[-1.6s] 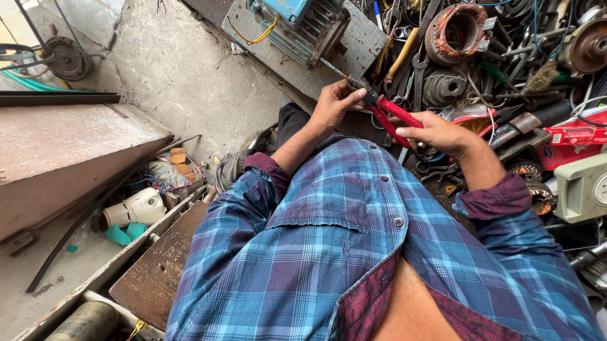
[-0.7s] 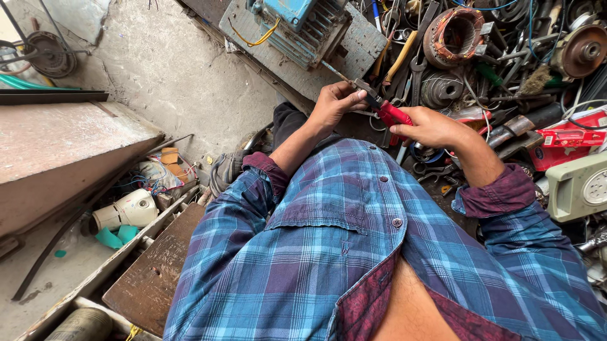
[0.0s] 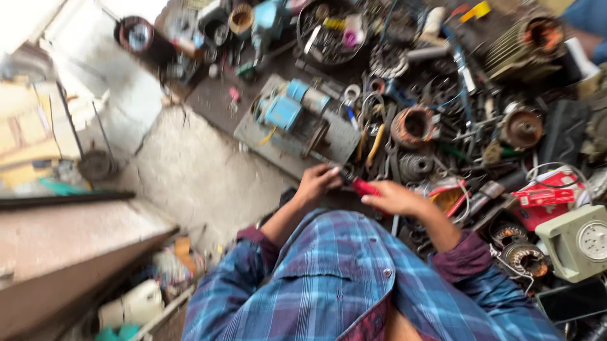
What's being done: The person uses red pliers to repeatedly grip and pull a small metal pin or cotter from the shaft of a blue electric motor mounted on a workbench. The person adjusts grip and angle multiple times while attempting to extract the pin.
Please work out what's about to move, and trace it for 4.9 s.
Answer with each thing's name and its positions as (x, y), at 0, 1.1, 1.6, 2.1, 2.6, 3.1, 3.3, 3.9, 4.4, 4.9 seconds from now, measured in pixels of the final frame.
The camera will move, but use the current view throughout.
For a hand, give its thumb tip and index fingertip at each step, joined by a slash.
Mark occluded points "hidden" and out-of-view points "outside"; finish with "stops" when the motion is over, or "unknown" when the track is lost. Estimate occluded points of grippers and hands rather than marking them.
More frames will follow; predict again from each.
red-handled pliers: (358, 185) (365, 184) (377, 196) (382, 202) (409, 182) (388, 193) (385, 190) (407, 154) (369, 185) (362, 199)
long thin metal pin: (323, 160) (328, 167) (332, 167) (334, 167) (327, 171) (324, 164) stops
left hand: (336, 169)/(340, 172) (365, 214)/(360, 215) (373, 194)/(371, 185) (378, 196)/(379, 190) (343, 179)/(338, 193) (335, 166)/(334, 179) (333, 165)/(334, 177) (338, 165)/(337, 184) (336, 164)/(336, 180) (334, 166)/(335, 179)
right hand: (364, 202)/(367, 198) (381, 208)/(391, 179) (379, 215)/(394, 184) (376, 214)/(371, 215) (394, 201)/(391, 192) (382, 210)/(381, 212) (382, 208)/(380, 206) (403, 173)/(398, 165) (370, 201)/(367, 192) (369, 217)/(367, 203)

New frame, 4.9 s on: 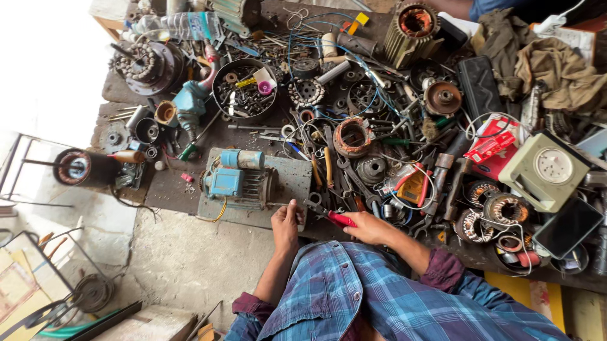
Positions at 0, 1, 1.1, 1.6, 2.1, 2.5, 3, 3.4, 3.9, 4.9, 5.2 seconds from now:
red-handled pliers: (333, 217) (322, 213) (321, 213) (331, 212) (359, 131) (333, 213) (328, 214) stops
right hand: (346, 231)/(339, 218) (337, 227)/(334, 221) (336, 227)/(334, 222) (348, 223)/(345, 220) (371, 154)/(363, 147) (345, 226)/(339, 216) (341, 227)/(337, 219) (339, 228)/(340, 223) (338, 223)/(344, 230) (343, 228)/(345, 212) (345, 215)/(340, 229)

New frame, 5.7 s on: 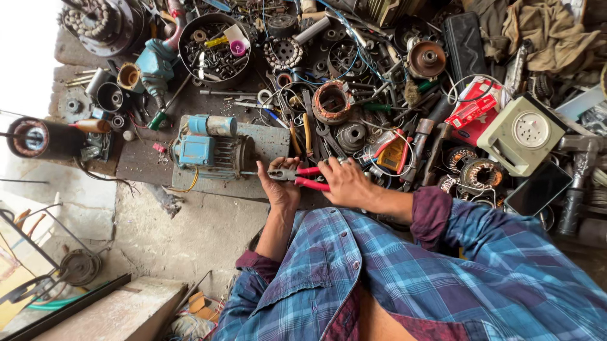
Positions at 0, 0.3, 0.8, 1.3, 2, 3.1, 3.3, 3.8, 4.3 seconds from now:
red-handled pliers: (302, 176) (307, 181) (311, 182) (318, 175) (326, 177) (367, 164) (351, 177) (327, 145) (308, 174)
long thin metal pin: (258, 173) (264, 174) (266, 180) (268, 172) (265, 170) (282, 150) (282, 153) (251, 192) (216, 210)
left hand: (257, 165)/(282, 162) (248, 164)/(267, 163) (246, 173)/(262, 166) (254, 168)/(270, 165) (262, 167)/(280, 169) (294, 159)/(300, 164) (298, 168)/(301, 175) (261, 199)/(264, 202) (226, 213)/(234, 217)
right hand: (326, 196)/(325, 167) (326, 198)/(326, 182) (335, 194)/(331, 171) (339, 183)/(336, 165) (341, 191)/(334, 182) (379, 186)/(379, 183) (356, 190)/(353, 183) (329, 164)/(330, 157) (309, 180)/(305, 165)

